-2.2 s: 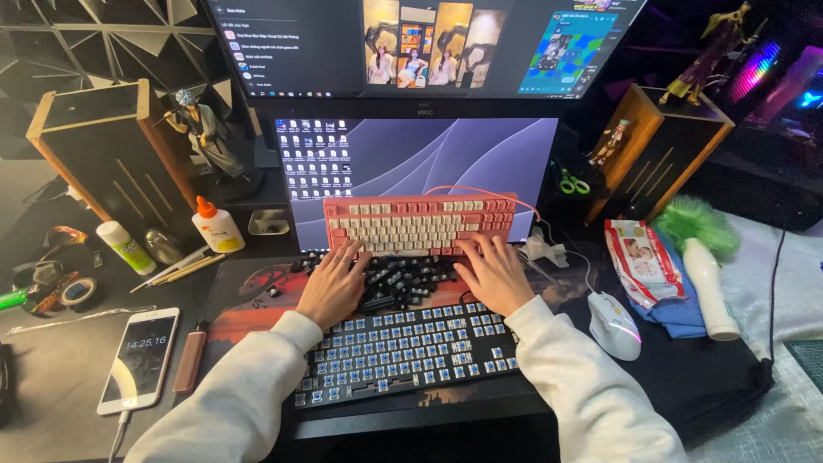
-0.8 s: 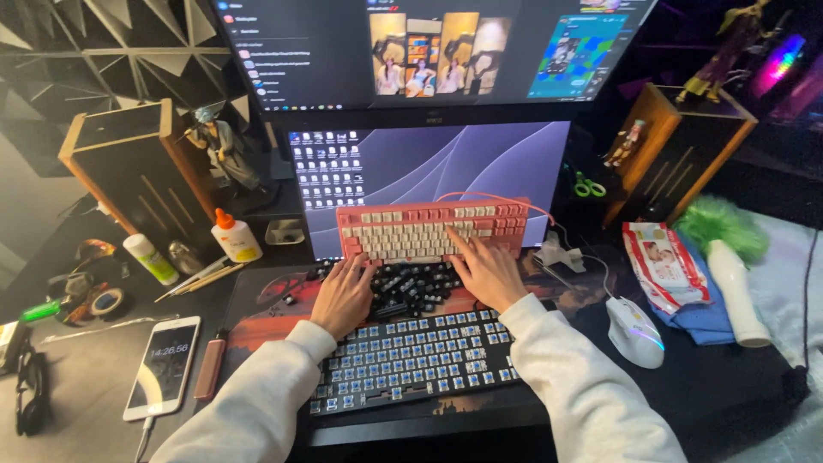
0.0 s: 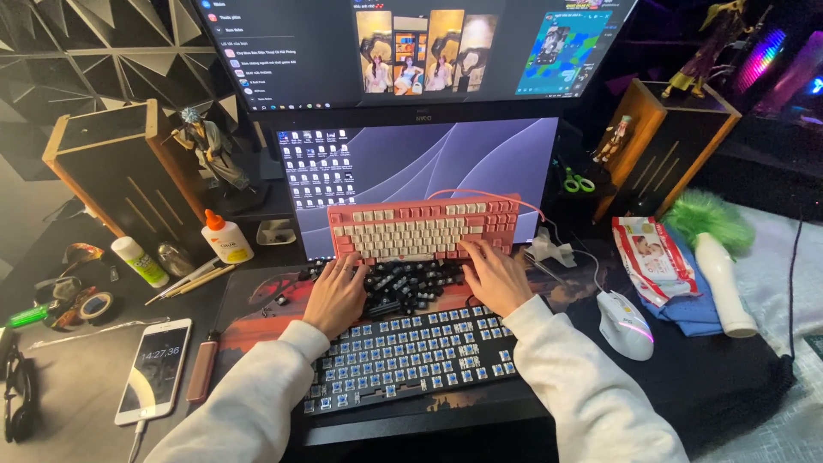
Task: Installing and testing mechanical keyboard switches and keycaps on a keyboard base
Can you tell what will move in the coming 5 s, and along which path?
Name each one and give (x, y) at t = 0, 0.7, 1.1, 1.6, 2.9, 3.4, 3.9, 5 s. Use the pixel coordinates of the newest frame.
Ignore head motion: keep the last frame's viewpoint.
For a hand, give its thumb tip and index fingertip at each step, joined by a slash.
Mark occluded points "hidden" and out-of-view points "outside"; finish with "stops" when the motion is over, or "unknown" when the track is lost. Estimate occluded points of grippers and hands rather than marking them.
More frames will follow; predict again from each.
left hand: (361, 287)/(367, 271) (364, 291)/(373, 265) (366, 293)/(374, 265) (365, 287)/(374, 259) (354, 287)/(377, 253) stops
right hand: (464, 265)/(459, 242) (442, 266)/(441, 257) (439, 265)/(431, 250) (419, 268)/(408, 249) (404, 259)/(390, 236) (472, 260)/(457, 237) (469, 259)/(457, 235) (406, 268)/(402, 257)

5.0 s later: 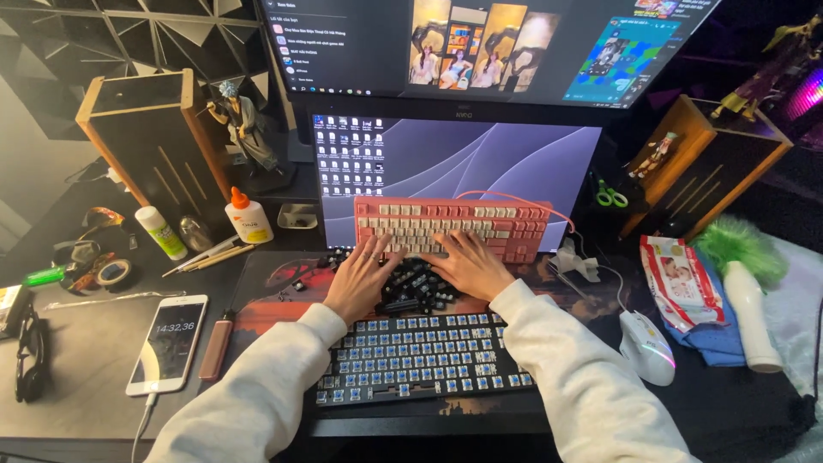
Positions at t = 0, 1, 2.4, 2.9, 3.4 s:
left hand: (372, 289)/(403, 248) (372, 284)/(408, 251) (391, 276)/(407, 253) (392, 273)/(406, 250) (391, 270)/(419, 245)
right hand: (429, 267)/(425, 254) (471, 270)/(458, 244) (445, 269)/(434, 240) (426, 263)/(426, 249) (433, 279)/(428, 254)

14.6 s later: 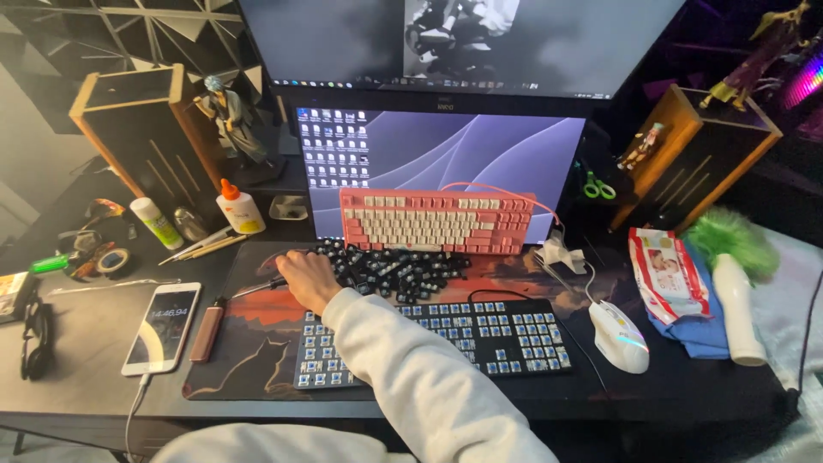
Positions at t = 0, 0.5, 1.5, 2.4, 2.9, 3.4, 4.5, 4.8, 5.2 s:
black-handled screwdriver: (269, 284) (271, 285) (269, 278) (306, 242) (373, 283) (413, 301) (485, 280) (523, 285) (532, 288)
right hand: (292, 281)/(287, 268) (290, 285)/(285, 273) (290, 274)/(290, 278) (298, 259)/(300, 241) (356, 289)/(359, 275) (379, 303)/(381, 300) (477, 287)/(473, 282) (515, 296)/(516, 293) (529, 299)/(531, 291)

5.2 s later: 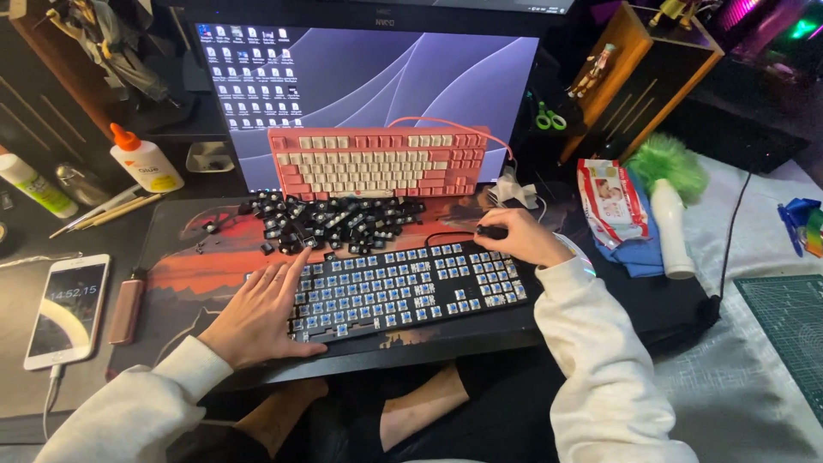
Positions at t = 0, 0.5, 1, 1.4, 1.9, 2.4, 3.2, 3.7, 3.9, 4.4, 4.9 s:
black-handled screwdriver: (482, 230) (522, 243) (572, 274) (614, 278) (621, 282) (619, 278) (653, 304) (568, 282) (535, 266) (504, 244) (486, 240)
left hand: (321, 355)/(308, 251) (324, 352)/(308, 247) (320, 347)/(319, 255) (496, 269)/(496, 254) (504, 267)/(500, 262) (518, 243)/(519, 239) (599, 351)/(614, 329) (467, 401)/(482, 391) (414, 390)/(429, 383) (369, 392)/(390, 363) (371, 384)/(392, 361)
right hand: (480, 241)/(482, 234) (512, 248)/(512, 238) (551, 277)/(554, 282) (583, 282)/(584, 278) (593, 281)/(593, 279) (597, 283)/(597, 279) (622, 287)/(618, 295) (550, 283)/(549, 279) (521, 272)/(519, 263) (494, 250)/(501, 250) (487, 251)/(493, 238)

